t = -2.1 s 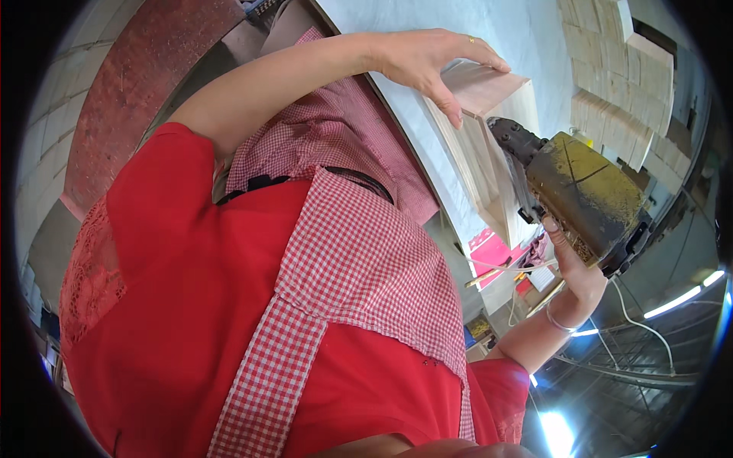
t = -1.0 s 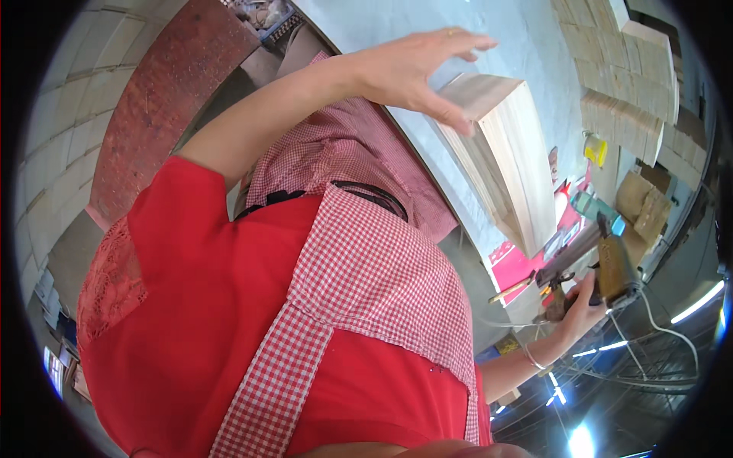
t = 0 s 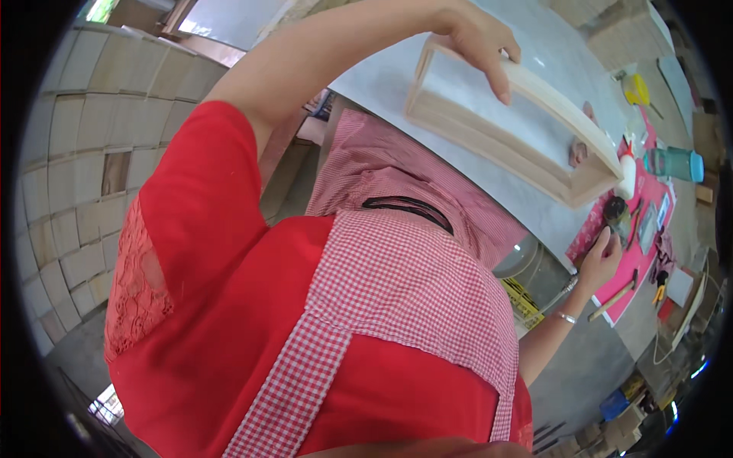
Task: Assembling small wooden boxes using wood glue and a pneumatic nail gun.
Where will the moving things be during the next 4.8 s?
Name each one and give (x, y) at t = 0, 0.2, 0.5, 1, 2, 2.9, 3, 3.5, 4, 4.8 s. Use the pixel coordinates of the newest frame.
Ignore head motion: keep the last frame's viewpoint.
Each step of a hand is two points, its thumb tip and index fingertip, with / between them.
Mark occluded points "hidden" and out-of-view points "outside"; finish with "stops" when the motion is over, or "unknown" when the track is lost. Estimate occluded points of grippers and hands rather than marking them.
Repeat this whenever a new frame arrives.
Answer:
rectangular wooden box frame: (513, 124) (495, 127) (486, 108) (484, 107) (479, 97) (479, 97) (479, 97) (479, 97) (479, 97) (460, 96)
white glue bottle with red nozzle: (626, 174) (626, 174) (626, 174) (626, 174) (629, 175) (480, 112) (474, 109) (476, 94) (473, 95) (569, 141)
left hand: (494, 99)/(508, 64) (494, 92)/(482, 80) (478, 59)/(465, 54) (391, 68)/(371, 65) (352, 46)/(356, 58) (331, 59)/(343, 68) (331, 59)/(342, 67) (330, 60)/(341, 66) (335, 59)/(344, 65) (390, 65)/(374, 66)
right hand: (605, 228)/(613, 230) (587, 220)/(584, 213) (569, 190)/(561, 191) (570, 188)/(560, 191) (620, 176)/(640, 183) (477, 126)/(514, 89) (470, 124)/(507, 86) (471, 101)/(504, 72) (473, 97)/(503, 70) (587, 151)/(591, 138)

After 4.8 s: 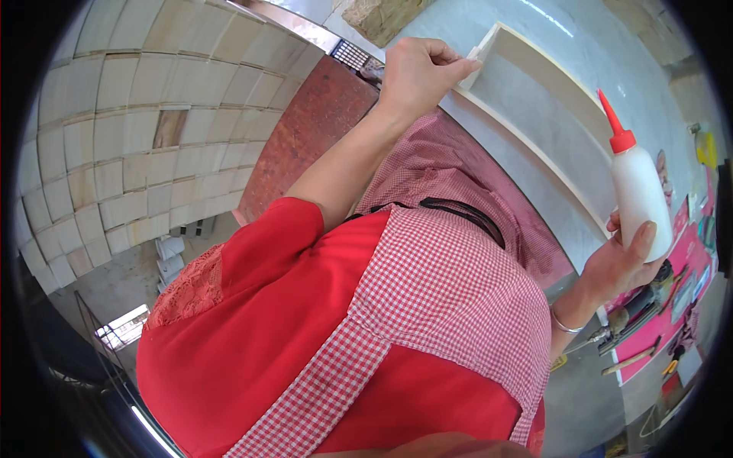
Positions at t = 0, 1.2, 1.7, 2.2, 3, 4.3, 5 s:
rectangular wooden box frame: (541, 114) (544, 116) (543, 115) (547, 117) (559, 123) (559, 127) (556, 120)
white glue bottle with red nozzle: (639, 197) (636, 213) (635, 214) (625, 205) (535, 143) (567, 89) (608, 115)
left hand: (474, 68)/(457, 66) (464, 67)/(445, 61) (448, 65)/(445, 70) (454, 76)/(448, 75) (461, 108)/(466, 86) stops
right hand: (655, 217)/(660, 199) (647, 233)/(652, 216) (646, 234)/(651, 217) (638, 229)/(643, 208) (545, 157)/(586, 136) (569, 99)/(607, 84) (610, 119)/(640, 118)

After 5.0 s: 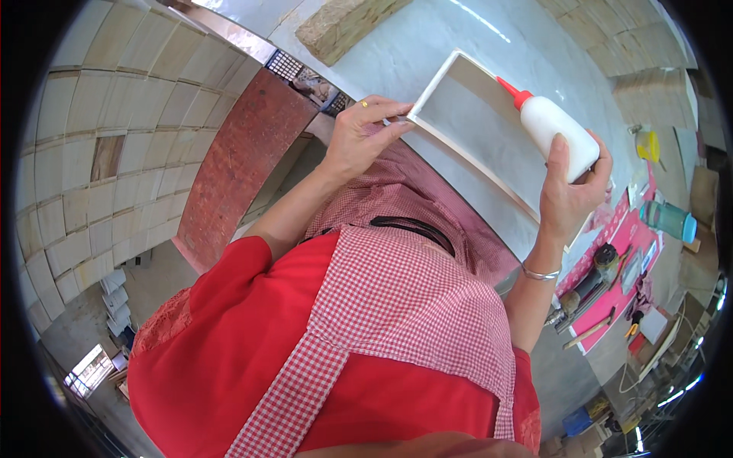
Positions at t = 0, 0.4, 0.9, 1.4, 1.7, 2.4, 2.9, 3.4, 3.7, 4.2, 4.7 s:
rectangular wooden box frame: (498, 132) (496, 139) (500, 144) (498, 144) (496, 144) (513, 145) (517, 146) (517, 142) (513, 151) (507, 149) (507, 143)
white glue bottle with red nozzle: (557, 134) (591, 189) (611, 240) (613, 256) (602, 275) (566, 262) (503, 174) (544, 226) (563, 263) (579, 301) (585, 307)
left hand: (405, 129)/(412, 107) (397, 128)/(402, 106) (390, 124)/(395, 101) (387, 122)/(390, 99) (385, 120)/(389, 97) (411, 120)/(414, 104) (420, 125)/(426, 108) (416, 123)/(420, 109) (409, 120)/(412, 108) (400, 116)/(403, 104) (392, 113)/(394, 103)
right hand: (557, 137)/(586, 133) (591, 190)/(614, 190) (612, 243)/(626, 246) (614, 257)/(627, 263) (605, 277)/(619, 281) (571, 272)/(585, 263) (506, 180)/(540, 167) (548, 231)/(575, 223) (566, 267)/(586, 263) (582, 306)/(594, 306) (588, 313)/(596, 314)

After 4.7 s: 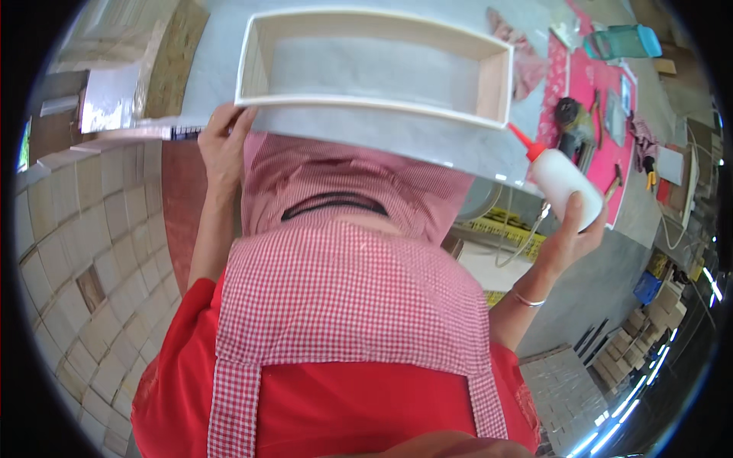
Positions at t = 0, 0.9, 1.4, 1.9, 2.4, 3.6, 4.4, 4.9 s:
rectangular wooden box frame: (376, 65) (343, 59) (355, 55) (371, 66) (387, 49) (367, 99) (366, 103) (364, 105)
white glue bottle with red nozzle: (564, 185) (567, 97) (564, 64) stops
thin plywood panel: hidden (516, 278) (496, 271) (509, 287) (617, 98) (363, 49) (377, 54) (376, 56)
left hand: (249, 117)/(247, 107) (232, 109)/(235, 103) (233, 105)/(235, 107) (252, 111)/(249, 98) (266, 82)/(259, 66) (244, 84)/(234, 73) (236, 83)/(227, 76) (233, 84)/(226, 76)
right hand: (574, 191)/(587, 186) (586, 180)/(588, 183) (482, 251)/(474, 269) (501, 266)/(500, 293) (573, 185)/(630, 147) (423, 91)/(419, 14) (497, 109)/(506, 86) (493, 141)/(497, 138)

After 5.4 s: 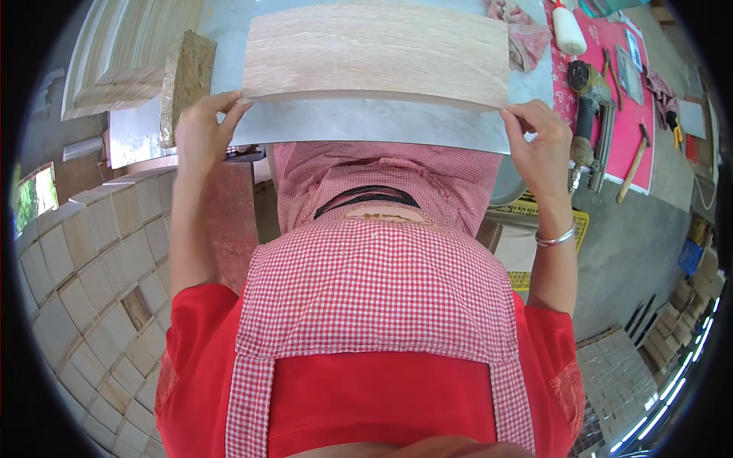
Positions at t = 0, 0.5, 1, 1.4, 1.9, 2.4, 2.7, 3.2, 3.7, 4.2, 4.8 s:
rectangular wooden box frame: (376, 97) (381, 86) (396, 84) (408, 83) (410, 84) (349, 90) (332, 95) (322, 101) (294, 100) (270, 84) (252, 119)
yellow pneumatic nail gun: (588, 100) (590, 89) (621, 115) (582, 106) (575, 99) (546, 88) (488, 70) (486, 64) (381, 55) (319, 64) (340, 82)
thin plywood panel: (377, 52) (369, 44) (350, 46) (351, 49) (354, 51) (341, 56) (328, 58) (318, 63) (290, 54) (280, 55) (271, 61)
left hand: (244, 102)/(231, 95) (460, 82)/(468, 26) (459, 73)/(451, 18) (453, 64)/(446, 12) (461, 71)/(455, 19) (286, 109)/(270, 50) (271, 104)/(257, 58) (266, 109)/(253, 62) (258, 110)/(249, 66) (260, 109)/(244, 68) (263, 129)/(234, 84)
right hand: (511, 115)/(515, 111) (571, 116)/(601, 110) (598, 128)/(607, 128) (563, 132)/(573, 136) (554, 126)/(565, 131) (529, 124)/(546, 122) (475, 116)/(498, 109) (474, 115)/(494, 104) (378, 113)/(399, 92) (315, 123)/(340, 99) (336, 138)/(353, 109)

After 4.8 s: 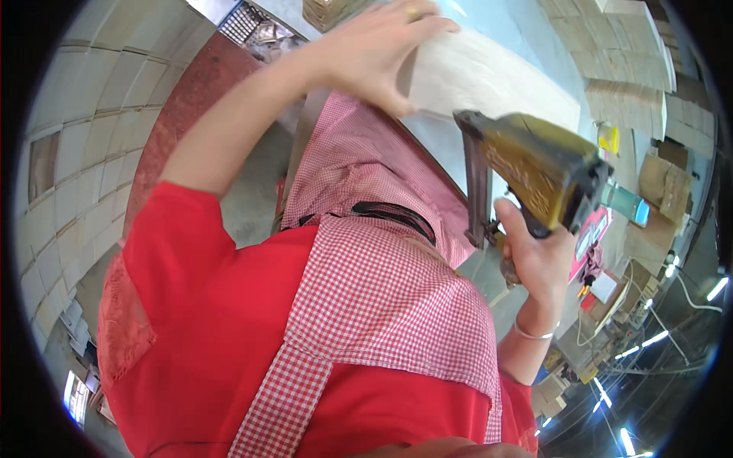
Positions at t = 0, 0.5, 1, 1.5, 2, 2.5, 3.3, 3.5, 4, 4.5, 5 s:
rectangular wooden box frame: (407, 78) (460, 156) (449, 128) (445, 134) (446, 138) (447, 141) (504, 166) (502, 166) (498, 161) (498, 165) (493, 166)
yellow pneumatic nail gun: (536, 172) (567, 255) (525, 272) (540, 265) (541, 258) (531, 270) (576, 259) (574, 255) (573, 256) (567, 237) (565, 234)
thin plywood panel: (493, 80) (514, 139) (493, 140) (493, 144) (494, 148) (494, 152) (518, 136) (517, 135) (512, 132) (515, 138) (505, 134)
left hand: (421, 104)/(447, 47) (500, 137)/(513, 100) (517, 7)/outside (519, 7)/outside unknown
right hand: (504, 197)/(518, 187) (537, 274)/(554, 264) (493, 287)/(511, 272) (509, 282)/(522, 273) (514, 278)/(523, 269) (508, 283)/(524, 268) (557, 265)/(552, 279) (555, 263)/(551, 278) (551, 264)/(548, 272) (542, 251)/(544, 253) (542, 249)/(549, 247)

